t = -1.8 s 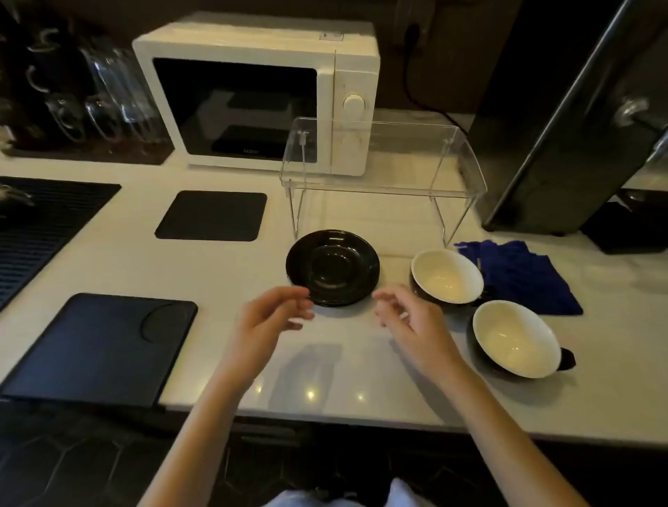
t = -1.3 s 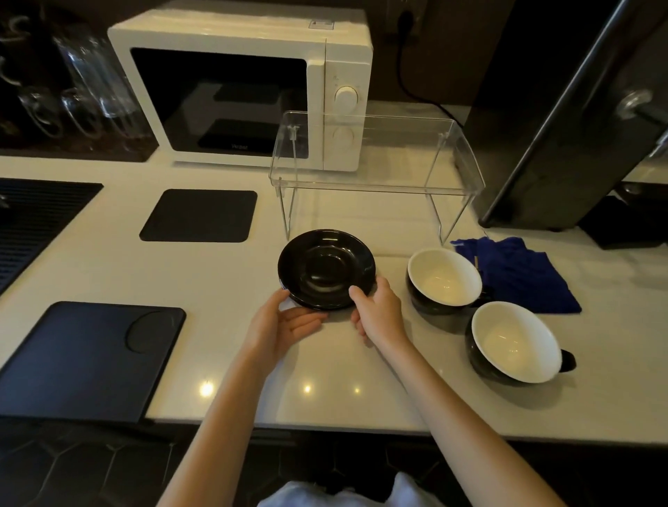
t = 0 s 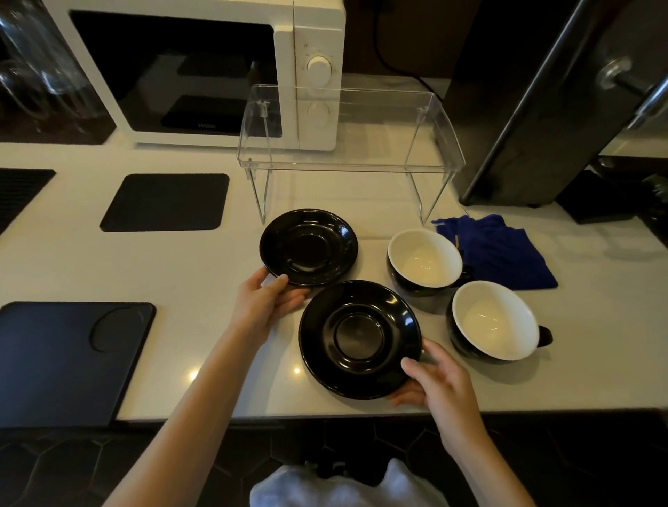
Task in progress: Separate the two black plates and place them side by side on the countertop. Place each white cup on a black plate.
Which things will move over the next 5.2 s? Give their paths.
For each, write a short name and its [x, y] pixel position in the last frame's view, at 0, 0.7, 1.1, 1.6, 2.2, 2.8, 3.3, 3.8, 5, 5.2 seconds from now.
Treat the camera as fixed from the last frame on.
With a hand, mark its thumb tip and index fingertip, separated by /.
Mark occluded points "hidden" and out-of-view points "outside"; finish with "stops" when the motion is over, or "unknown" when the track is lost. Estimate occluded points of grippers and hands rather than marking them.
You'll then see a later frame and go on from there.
black saucer: [360, 339] [351, 319] [350, 319] [352, 322] [352, 322] [352, 322] [352, 322] [352, 322] [353, 320] [358, 293]
black saucer: [309, 248] [312, 234] stops
black cup with white interior: [494, 323] [494, 323] [494, 323] [494, 323] [489, 320] [421, 281] [355, 304] [354, 304] [356, 299] [362, 265]
black cup with white interior: [425, 262] [425, 262] [425, 262] [425, 262] [425, 261] [353, 217] [312, 220] stops
left hand: [285, 279]/[282, 260] [288, 261]/[279, 249] [301, 258]/[274, 232] [402, 256]/[387, 230] [397, 263]/[396, 263] [327, 230]/[329, 226] [290, 236]/[291, 235] [294, 227]/[290, 227] [307, 335]/[312, 318] [307, 304]/[315, 292]
right hand: [400, 365]/[402, 336] [385, 344]/[391, 321] [392, 341]/[397, 320] [527, 323]/[534, 307] [521, 323]/[526, 337] [454, 274]/[452, 285] [386, 285]/[389, 297] [386, 287]/[390, 301] [403, 325]/[395, 311] [411, 296]/[403, 281]

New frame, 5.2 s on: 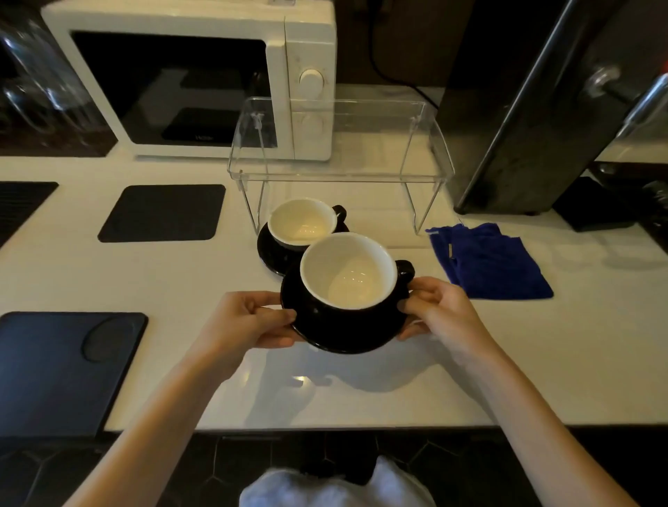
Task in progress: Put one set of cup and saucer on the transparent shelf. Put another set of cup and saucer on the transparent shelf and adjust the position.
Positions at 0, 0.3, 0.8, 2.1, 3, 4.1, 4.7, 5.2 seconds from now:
black saucer: [344, 303] [352, 227] [381, 122] [384, 128] [389, 127] stops
black saucer: [301, 245] [301, 245] [301, 245] [301, 245] [301, 245] [305, 245] [299, 219] [298, 119]
black cup with white interior: [349, 275] [359, 194] [387, 89] [390, 102] [394, 101] stops
black cup with white interior: [303, 225] [303, 225] [303, 225] [303, 225] [303, 225] [304, 227] [303, 184] [300, 82]
left hand: [292, 313]/[300, 302] [296, 233]/[303, 224] [334, 127]/[339, 126] [381, 151]/[360, 120] [386, 147]/[359, 125] [270, 263]/[274, 260] [246, 234]/[252, 226] [248, 131]/[254, 128]
right hand: [398, 305]/[391, 290] [410, 228]/[406, 217] [429, 127]/[428, 116] [444, 146]/[434, 153] [445, 149]/[435, 157] [337, 257]/[338, 252] [349, 231]/[349, 227] [344, 131]/[338, 133]

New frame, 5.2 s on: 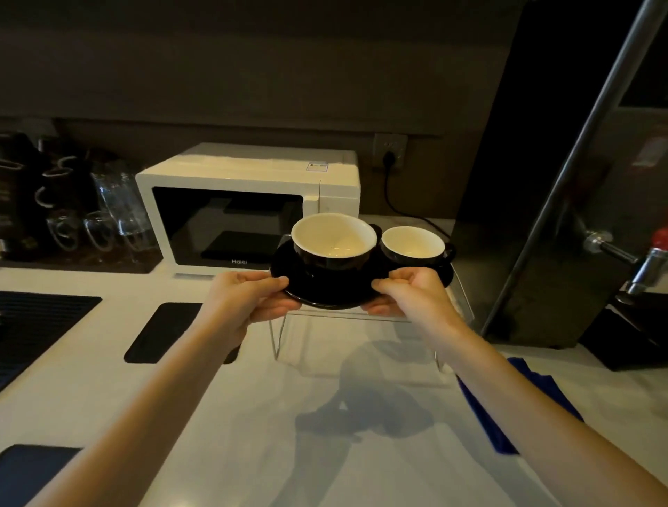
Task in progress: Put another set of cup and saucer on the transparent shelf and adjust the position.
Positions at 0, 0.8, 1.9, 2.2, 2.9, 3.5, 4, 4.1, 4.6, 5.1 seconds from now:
black saucer: [331, 272] [317, 277] [318, 271] [319, 266] stops
black cup with white interior: [334, 243] [319, 254] [321, 249] [320, 244] stops
left hand: [287, 281]/[292, 278] [282, 286]/[282, 285] [263, 297]/[278, 293] [262, 297]/[277, 293] [278, 308]/[261, 277] [289, 310]/[265, 274] [290, 310]/[265, 275] [289, 311]/[265, 276] [292, 308]/[272, 277] [353, 320]/[352, 305]
right hand: [371, 281]/[366, 284] [347, 284]/[350, 285] [317, 293]/[344, 286] [318, 284]/[344, 276] [332, 278]/[345, 264] [317, 282]/[336, 280] [321, 283]/[340, 280] [317, 285]/[337, 283] [337, 281]/[342, 267] [422, 291]/[427, 281]

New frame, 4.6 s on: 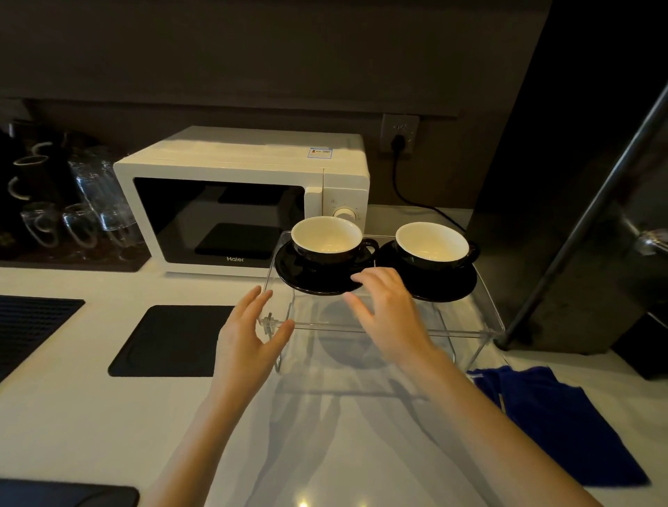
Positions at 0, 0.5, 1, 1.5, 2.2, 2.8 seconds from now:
left hand: [294, 322]/[271, 285] [364, 335]/[362, 316] [367, 332]/[363, 322] [364, 331]/[362, 314] [323, 331]/[323, 323] [327, 325]/[327, 309]
right hand: [346, 290]/[351, 273] [443, 299]/[448, 287] [439, 302]/[445, 293] [436, 300]/[442, 285] [343, 287]/[352, 274] [403, 279]/[389, 274]

